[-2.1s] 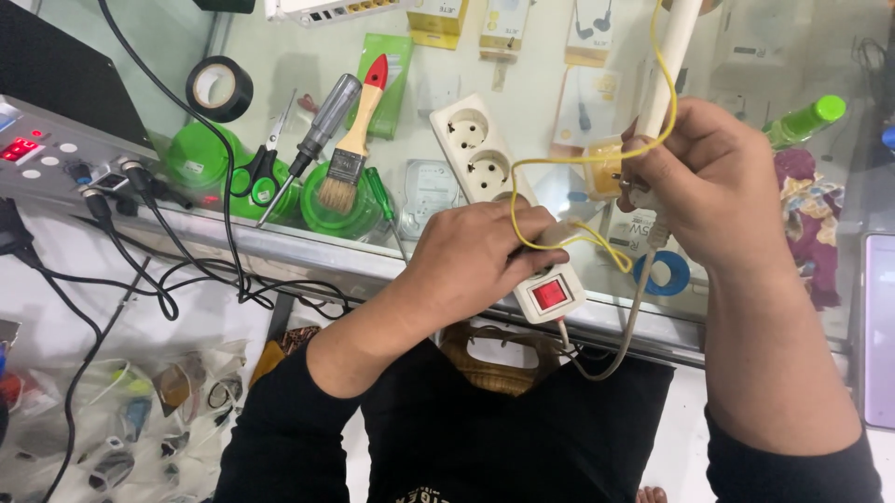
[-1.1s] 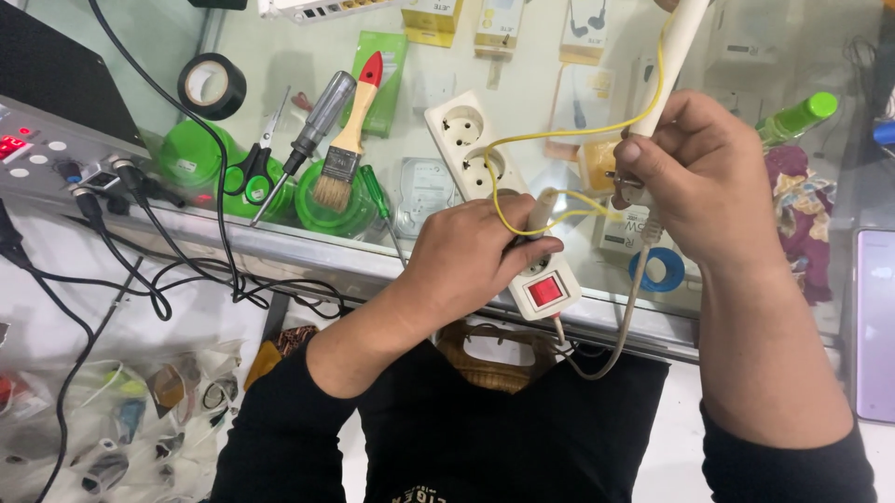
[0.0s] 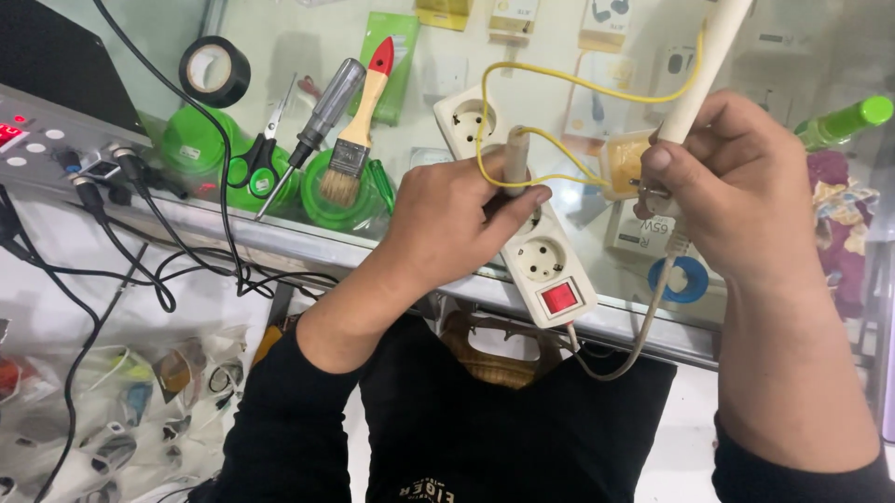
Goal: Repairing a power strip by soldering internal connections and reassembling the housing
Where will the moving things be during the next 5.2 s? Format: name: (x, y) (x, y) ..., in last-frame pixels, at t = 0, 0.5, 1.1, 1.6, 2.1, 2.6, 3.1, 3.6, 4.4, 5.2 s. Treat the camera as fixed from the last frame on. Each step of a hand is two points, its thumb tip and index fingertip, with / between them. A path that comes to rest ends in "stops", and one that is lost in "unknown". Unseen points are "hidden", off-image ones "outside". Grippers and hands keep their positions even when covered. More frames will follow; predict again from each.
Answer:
white two-probe tester with yellow wire: (703, 70) (709, 64) (706, 60) (708, 45) (706, 47) (709, 46) (705, 39) (700, 34) (695, 37) (695, 48)
left hand: (542, 196)/(520, 169) (550, 191)/(526, 149) (552, 188)/(535, 140) (517, 137)/(498, 138) (524, 139)/(491, 152) (487, 112)/(479, 120) (483, 82)/(453, 93) (485, 81)/(456, 85) (480, 84)/(458, 91) (460, 67)/(443, 81)
right hand: (651, 152)/(664, 139) (652, 154)/(666, 141) (647, 154)/(655, 138) (647, 155)/(654, 142) (642, 154)/(652, 142) (644, 155)/(651, 142) (643, 155)/(652, 147) (638, 156)/(644, 148) stops

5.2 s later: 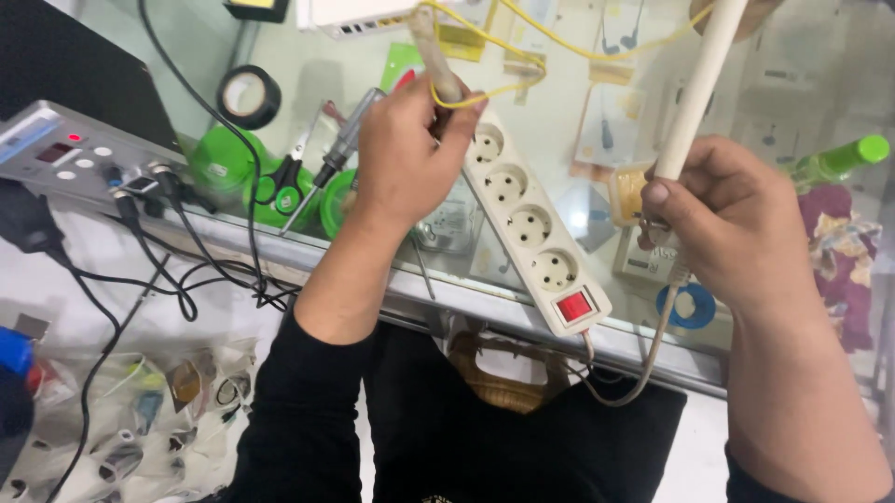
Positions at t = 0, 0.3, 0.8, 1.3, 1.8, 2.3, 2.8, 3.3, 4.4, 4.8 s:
white two-probe tester with yellow wire: (699, 89) (699, 83) (689, 88) (697, 82) (707, 73) (718, 87) (670, 90) (626, 94) (643, 85) (645, 93)
left hand: (480, 101)/(463, 113) (493, 128)/(480, 126) (499, 134)/(472, 130) (490, 155)/(489, 148) (447, 127)/(450, 143) (589, 229)/(610, 219) (702, 143)/(662, 156) (655, 134)/(631, 159) (670, 139)/(664, 142) (676, 137)/(653, 159)
right hand: (650, 189)/(649, 177) (649, 193)/(652, 180) (643, 195)/(650, 194) (641, 192)/(648, 185) (647, 186)/(656, 179) (647, 190)/(653, 168) (644, 207)/(636, 192) (669, 189)/(635, 196) (651, 222)/(634, 181) (636, 238)/(632, 183)

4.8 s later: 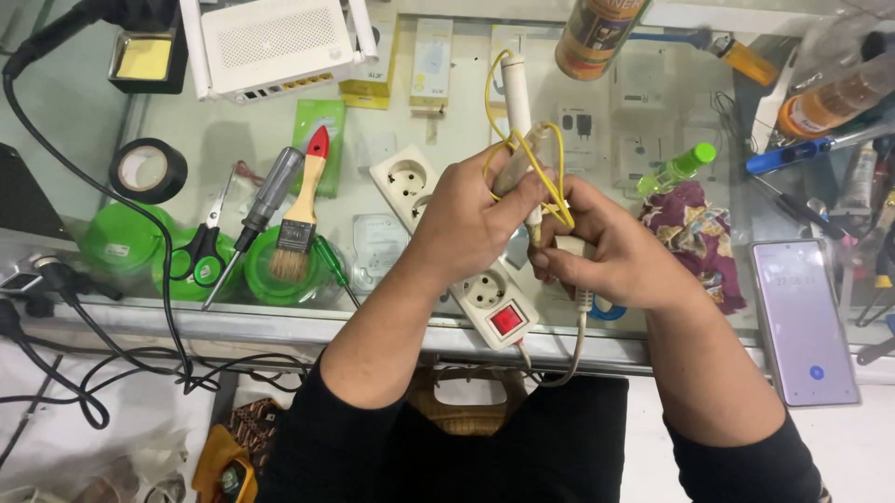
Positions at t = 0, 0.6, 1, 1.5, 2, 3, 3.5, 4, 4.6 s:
white two-probe tester with yellow wire: (522, 137) (591, 117) (587, 109) (579, 116) (572, 120) (566, 121) (560, 152) (538, 186) (352, 435)
left hand: (552, 172)/(539, 191) (436, 209)/(417, 159) (422, 185)/(403, 209) (449, 177)/(414, 164) (463, 185)/(428, 150) (421, 153)/(380, 142) (401, 166)/(389, 152) (492, 333)/(457, 259) (401, 466)/(407, 440)
right hand: (543, 257)/(529, 211) (550, 241)/(546, 211) (551, 232)/(545, 198) (547, 236)/(539, 200) (546, 240)/(530, 194) (543, 241)/(529, 201) (542, 241)/(531, 200) (517, 291)/(522, 254) (507, 495)/(526, 440)

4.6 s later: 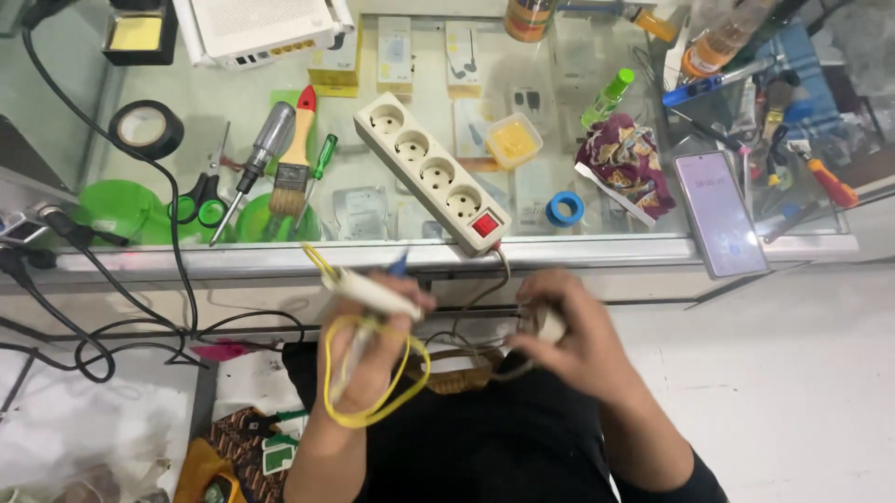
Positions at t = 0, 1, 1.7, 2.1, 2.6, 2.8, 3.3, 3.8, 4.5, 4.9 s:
white power strip with red switch: (431, 170) (431, 170) (431, 170) (431, 170) (431, 170) (431, 170) (431, 170) (431, 170) (452, 205) (454, 197)
white two-probe tester with yellow wire: (369, 300) (534, 376) (576, 299) (490, 16) (475, 12) stops
gray-handled screwdriver: (259, 158) (259, 158) (259, 158) (259, 158) (259, 158) (259, 158) (251, 122) (318, 86) (355, 169) (354, 162)
left hand: (416, 312)/(418, 295) (530, 381)/(541, 350) (537, 402)/(539, 312) (497, 406)/(491, 329) (451, 391)/(456, 343) (358, 300)/(367, 286) (245, 145)/(227, 145) (348, 105)/(327, 111) (389, 178)/(362, 173) (389, 167)/(371, 175)
right hand: (505, 340)/(515, 296) (641, 368)/(640, 351) (564, 303)/(579, 232) (490, 43)/(513, 25) (437, 11)/outside (502, 41)/(518, 12) (592, 282)/(586, 263) (567, 211)/(578, 175) (573, 211)/(580, 178) (570, 168)/(577, 140)

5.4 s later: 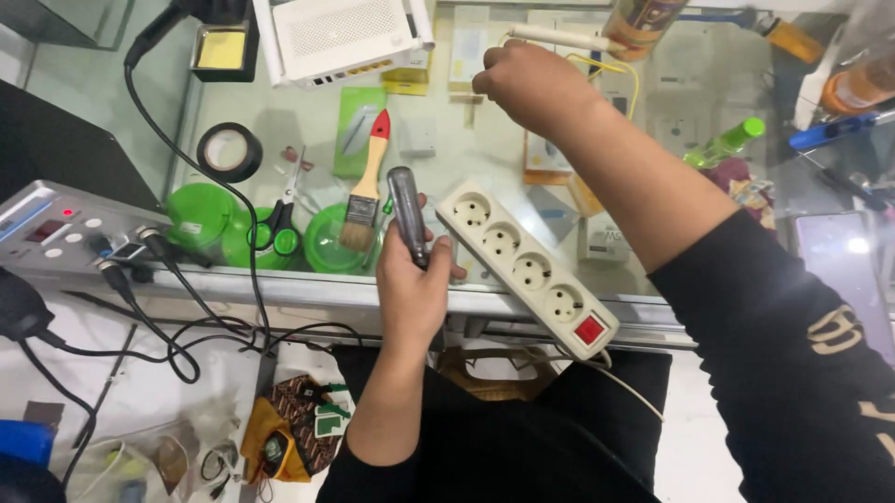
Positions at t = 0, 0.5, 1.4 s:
white power strip with red switch: (527, 268) (522, 261) (518, 250)
left hand: (441, 238)/(425, 201) (454, 240)/(434, 217) (465, 240)/(443, 207)
right hand: (513, 92)/(495, 93) (507, 105)/(500, 97) (566, 297)/(543, 232)

